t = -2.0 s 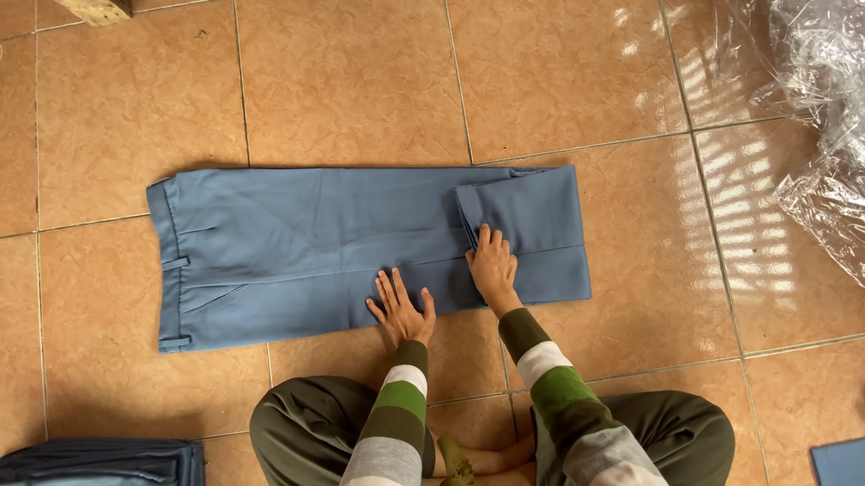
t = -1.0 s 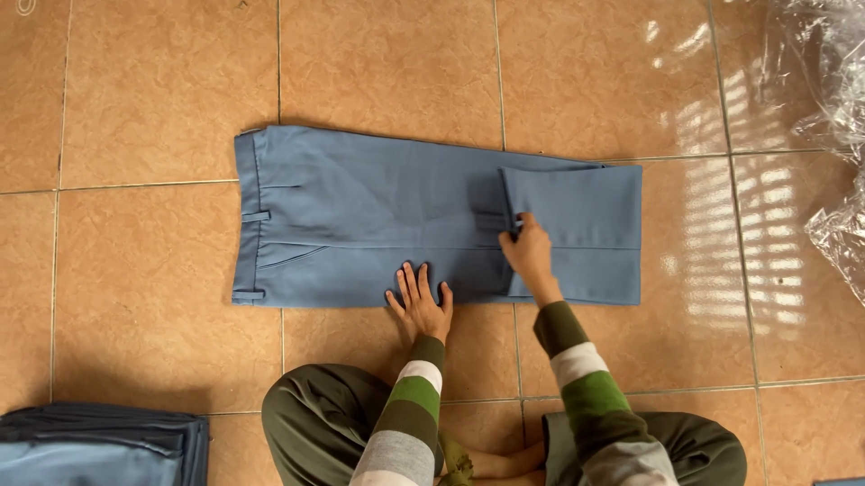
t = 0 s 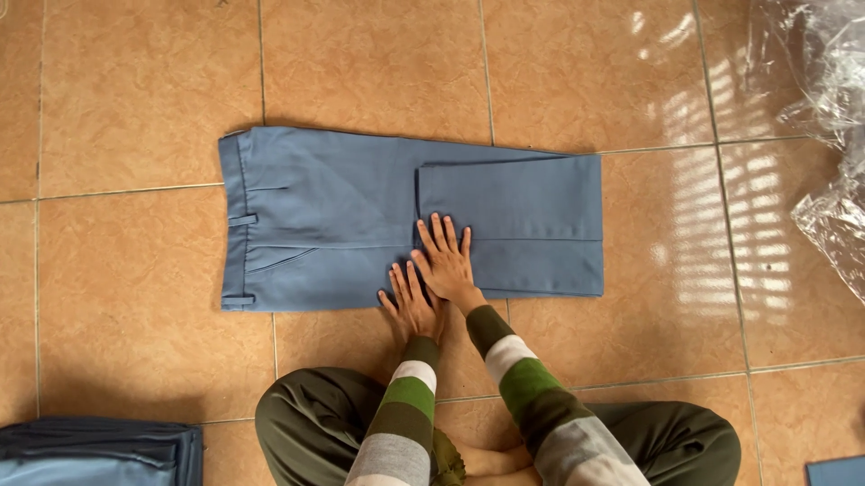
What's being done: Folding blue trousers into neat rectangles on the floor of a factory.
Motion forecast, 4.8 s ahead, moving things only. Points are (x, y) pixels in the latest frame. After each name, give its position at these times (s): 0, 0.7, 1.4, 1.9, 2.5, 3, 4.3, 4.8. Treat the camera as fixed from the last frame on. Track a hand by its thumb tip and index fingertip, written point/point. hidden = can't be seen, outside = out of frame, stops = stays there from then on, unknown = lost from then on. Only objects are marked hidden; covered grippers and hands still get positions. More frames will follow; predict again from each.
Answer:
blue trousers: (406, 219) (408, 222) (411, 218) (414, 215) (413, 219) (506, 210) (469, 208) (451, 210)
right hand: (416, 253)/(420, 222) (495, 244)/(501, 214) (452, 224)/(451, 195) (590, 196)/(614, 177) (589, 228)/(600, 221) (698, 227)/(712, 218) (507, 223)/(521, 202) (404, 223)/(416, 201)

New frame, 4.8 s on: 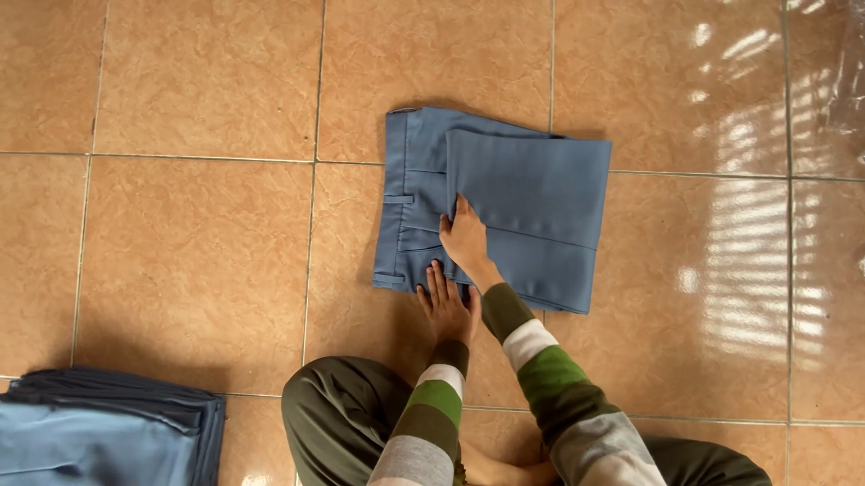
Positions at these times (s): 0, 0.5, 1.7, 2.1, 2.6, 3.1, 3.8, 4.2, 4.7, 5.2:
blue trousers: (493, 209) (476, 211) (514, 258) (509, 262) (507, 261) (543, 238) (541, 244) (536, 241) (592, 247) (629, 224)
left hand: (469, 285)/(450, 267) (438, 277)/(436, 283) (491, 251)/(472, 233) (485, 240)/(461, 204) (509, 232)/(500, 193) (468, 224)/(432, 203) (515, 287)/(495, 249) (510, 285)/(483, 251) (512, 274)/(510, 261) (503, 255)/(492, 250)
right hand: (445, 217)/(458, 196) (392, 240)/(393, 216) (555, 282)/(577, 247) (556, 250)/(569, 220) (510, 237)/(505, 211) (579, 219)/(619, 198) (532, 285)/(543, 253) (579, 261)/(614, 261) (665, 274)/(662, 246) (549, 239)/(565, 207)

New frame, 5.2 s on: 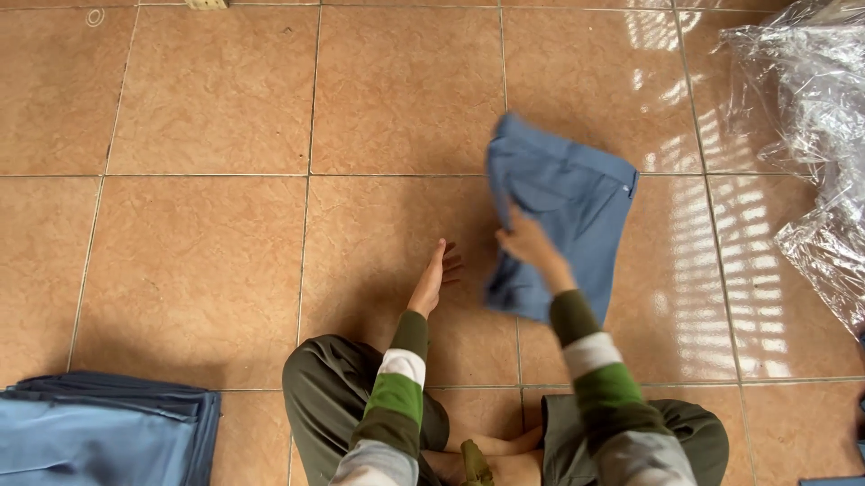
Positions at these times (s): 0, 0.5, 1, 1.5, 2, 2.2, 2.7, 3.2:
blue trousers: (561, 216) (490, 240) (487, 240) (487, 236) (489, 236) (487, 241) (484, 250) (490, 262)
left hand: (450, 232)/(447, 241) (452, 255)/(429, 227) (432, 258)/(406, 234) (473, 242)/(466, 212) (446, 207)/(418, 187) (471, 213)/(451, 184) (437, 241)/(403, 233) (444, 243)/(424, 243)
right hand: (496, 233)/(509, 208) (467, 264)/(482, 235) (533, 269)/(556, 246) (477, 237)/(488, 210) (535, 216)/(556, 195) (503, 198)/(521, 174) (540, 238)/(564, 238) (535, 244)/(552, 255)

